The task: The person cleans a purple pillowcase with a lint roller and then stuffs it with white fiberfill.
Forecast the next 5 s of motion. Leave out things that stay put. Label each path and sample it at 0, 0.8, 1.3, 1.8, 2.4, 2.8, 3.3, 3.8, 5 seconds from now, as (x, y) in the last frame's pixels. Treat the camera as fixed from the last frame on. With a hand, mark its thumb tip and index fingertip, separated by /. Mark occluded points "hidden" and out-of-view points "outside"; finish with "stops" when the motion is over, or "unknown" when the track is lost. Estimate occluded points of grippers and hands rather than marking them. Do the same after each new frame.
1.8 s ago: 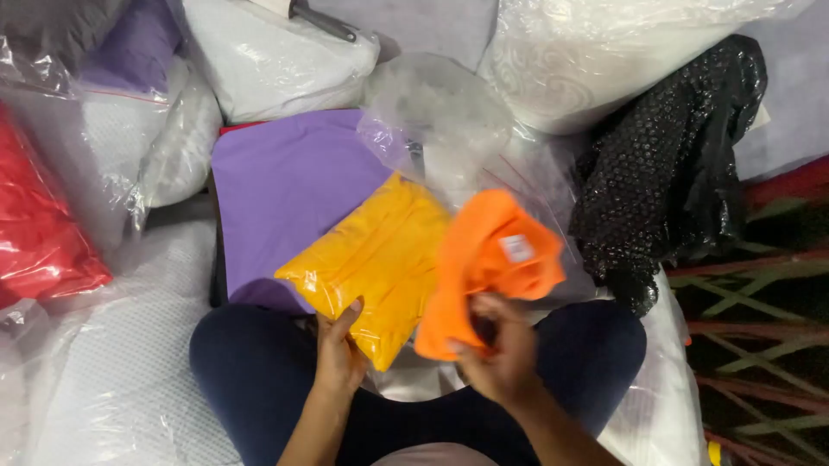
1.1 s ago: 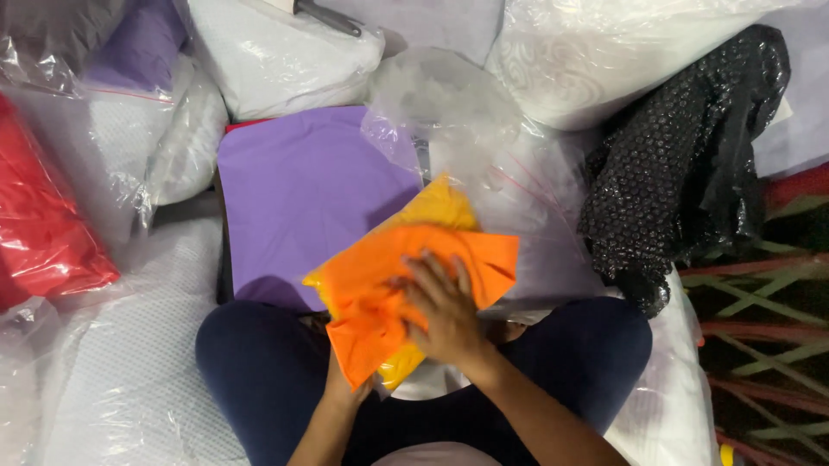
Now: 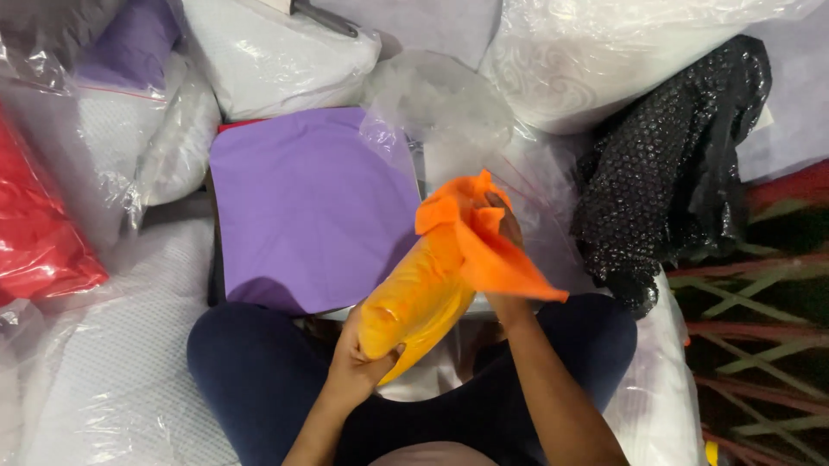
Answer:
yellow pillow in clear plastic bag: (417, 295) (396, 287) (382, 258) (374, 266) (400, 256) (387, 246) (420, 255) (393, 304) (414, 279)
orange cloth: (479, 239) (460, 230) (350, 307) (389, 304) (484, 275) (479, 253) (498, 251) (434, 244) (340, 313)
left hand: (399, 352)/(384, 300) (391, 342)/(362, 290) (359, 300)/(345, 259) (339, 294)/(338, 270) (346, 297)/(311, 293) (389, 308)/(357, 265) (414, 307)/(363, 271) (374, 334)/(360, 303) (281, 306)/(331, 275)
right hand: (444, 269)/(448, 227) (448, 252)/(447, 221) (367, 374)/(343, 348) (387, 355)/(400, 342) (477, 286)/(473, 270) (472, 281)/(476, 259) (435, 271)/(444, 241) (452, 273)/(447, 241) (352, 383)/(327, 355)

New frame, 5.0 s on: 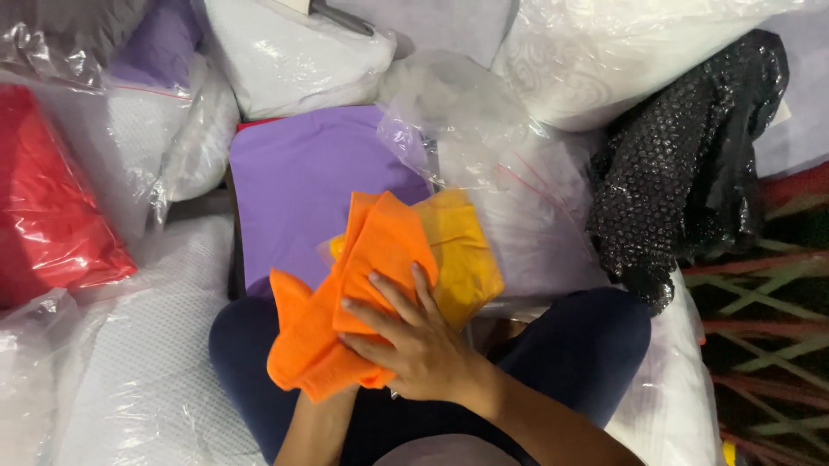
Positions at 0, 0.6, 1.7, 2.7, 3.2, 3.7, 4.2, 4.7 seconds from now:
yellow pillow in clear plastic bag: (427, 265) (411, 257) (382, 304) (425, 311) (325, 251) outside outside hidden
orange cloth: (356, 295) (409, 316) (465, 261) hidden hidden hidden hidden (743, 172)
left hand: (298, 289)/(345, 261) (367, 276)/(385, 264) (341, 329)/(336, 292) (348, 342)/(338, 284) (147, 316)/(188, 255) outside outside outside
right hand: (368, 363)/(344, 335) (418, 362)/(418, 346) (485, 301)/(477, 262) unknown

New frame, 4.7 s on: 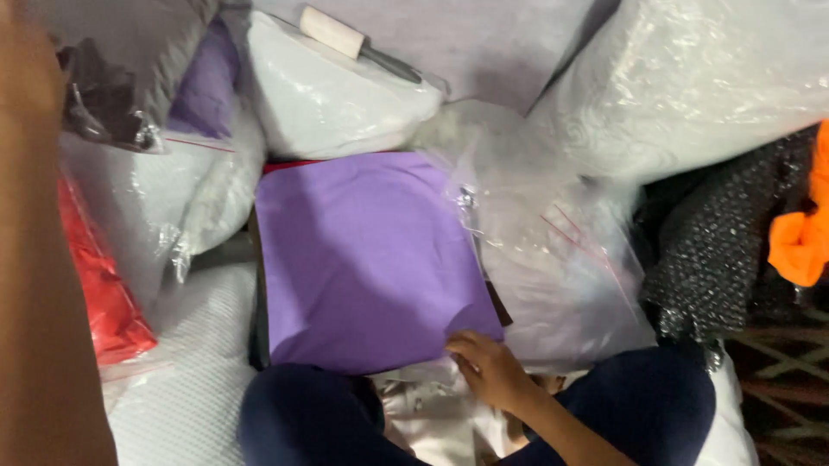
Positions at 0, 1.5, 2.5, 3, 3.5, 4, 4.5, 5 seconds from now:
purple pillowcase: (369, 261) (373, 247) (381, 234) (382, 245) (419, 291) (395, 294) (410, 385) outside
left hand: (26, 13)/(48, 11) (398, 327)/(399, 325) (314, 328)/(304, 329) (309, 347)/(301, 346) (351, 432)/(353, 420) (422, 431)/(423, 420) outside/(407, 463) outside
right hand: (458, 356)/(447, 344) (478, 318)/(479, 306) (527, 273)/(523, 274) (530, 280)/(535, 283) (565, 322)/(566, 310) (442, 416)/(436, 409) (455, 412)/(471, 366) (487, 396)/(481, 328)

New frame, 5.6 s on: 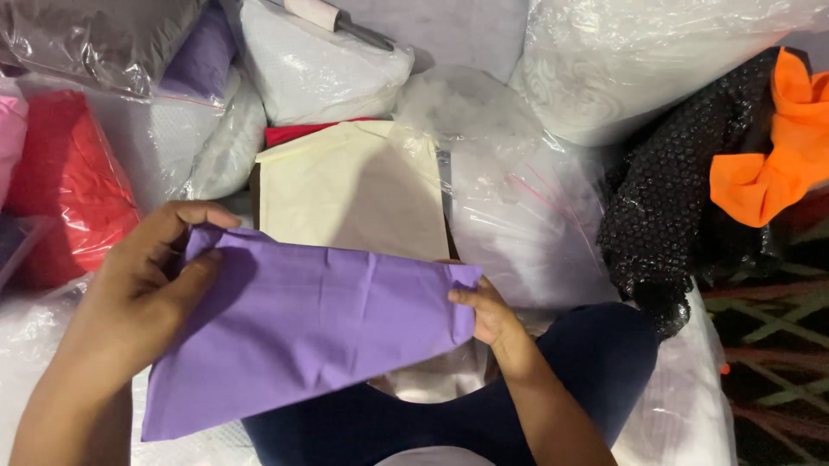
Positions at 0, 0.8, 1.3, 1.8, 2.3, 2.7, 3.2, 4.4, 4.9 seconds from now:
purple pillowcase: (311, 330) (368, 307) (356, 346) (352, 276) (391, 256) (383, 255) (392, 265) (390, 255) (396, 255)
lint roller with gray handle: (337, 21) (337, 21) (337, 21) (337, 21) (337, 21) (337, 21) (352, 39) (493, 265) (519, 285)
left hand: (214, 265)/(236, 229) (325, 292)/(340, 269) (310, 354)/(330, 323) (235, 225)/(230, 204) (299, 239)/(286, 215) (304, 254)/(302, 231) (311, 251)/(320, 222) (311, 254)/(309, 243) (307, 249)/(305, 238)
right hand: (450, 301)/(440, 266) (387, 313)/(401, 284) (402, 344)/(388, 305) (484, 274)/(485, 261) (491, 221)/(500, 210) (473, 196)/(473, 193) (385, 66)/(377, 54) (493, 295)/(503, 290) (511, 310)/(519, 307)

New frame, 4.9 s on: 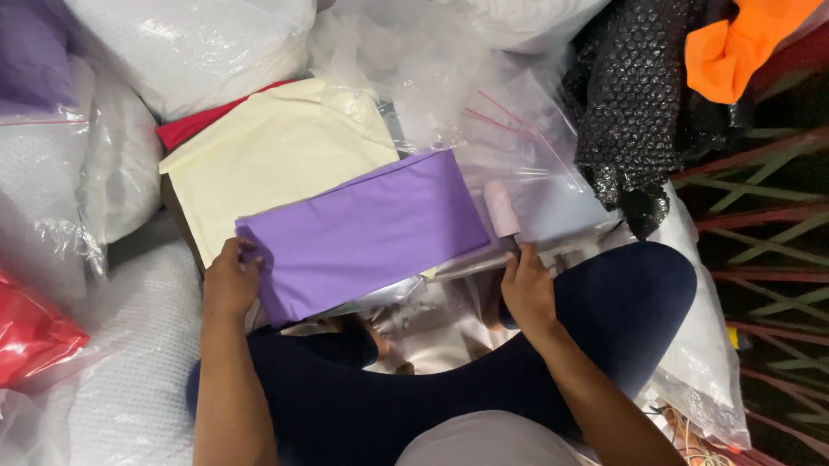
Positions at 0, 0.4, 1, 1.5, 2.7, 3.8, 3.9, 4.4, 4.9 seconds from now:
lint roller with gray handle: (508, 234) (470, 180) (388, 213) (418, 202) (435, 218) (391, 295) (360, 290) (334, 274) (314, 291)
left hand: (259, 263)/(252, 251) (260, 265)/(254, 253) (248, 254)/(238, 252) (237, 262)/(237, 256) (244, 260)/(240, 254) (251, 248)/(244, 251) stops
right hand: (503, 259)/(510, 253) (474, 205)/(477, 200) (404, 242)/(410, 226) (430, 232)/(436, 219) (446, 247)/(455, 226) (412, 317)/(415, 298) (382, 312)/(385, 294) (355, 301)/(366, 288) (340, 310)/(348, 293)

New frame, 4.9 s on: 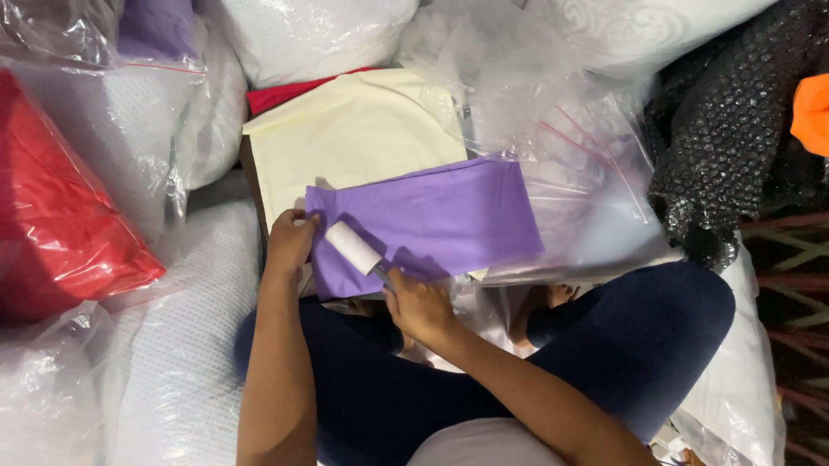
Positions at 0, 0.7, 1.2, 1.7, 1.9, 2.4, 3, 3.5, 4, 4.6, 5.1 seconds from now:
purple pillowcase: (421, 227) (417, 229) (418, 254) (376, 285) (348, 220) (401, 222) (396, 218) (399, 220) (392, 220) (397, 220) (402, 217)
lint roller with gray handle: (373, 265) (474, 220) (538, 228) (489, 253) (535, 221) (539, 237) (524, 229) (545, 219) (526, 222) (512, 234) (401, 219)
left hand: (313, 216)/(304, 215) (308, 214)/(307, 211) (356, 271)/(364, 260) (332, 261)/(321, 233) (274, 211)/(246, 185) (309, 276)/(313, 263) (305, 260)/(285, 242) (303, 262)/(283, 243) (305, 259)/(284, 242) (308, 256)/(290, 240) (304, 256)/(283, 235)
right hand: (388, 289)/(396, 275) (467, 248)/(478, 248) (500, 259)/(519, 223) (454, 290)/(462, 263) (487, 249)/(497, 227) (508, 250)/(523, 254) (519, 259)/(526, 250) (536, 249)/(542, 236) (529, 246)/(531, 236) (508, 262)/(515, 253) (413, 241)/(415, 232)

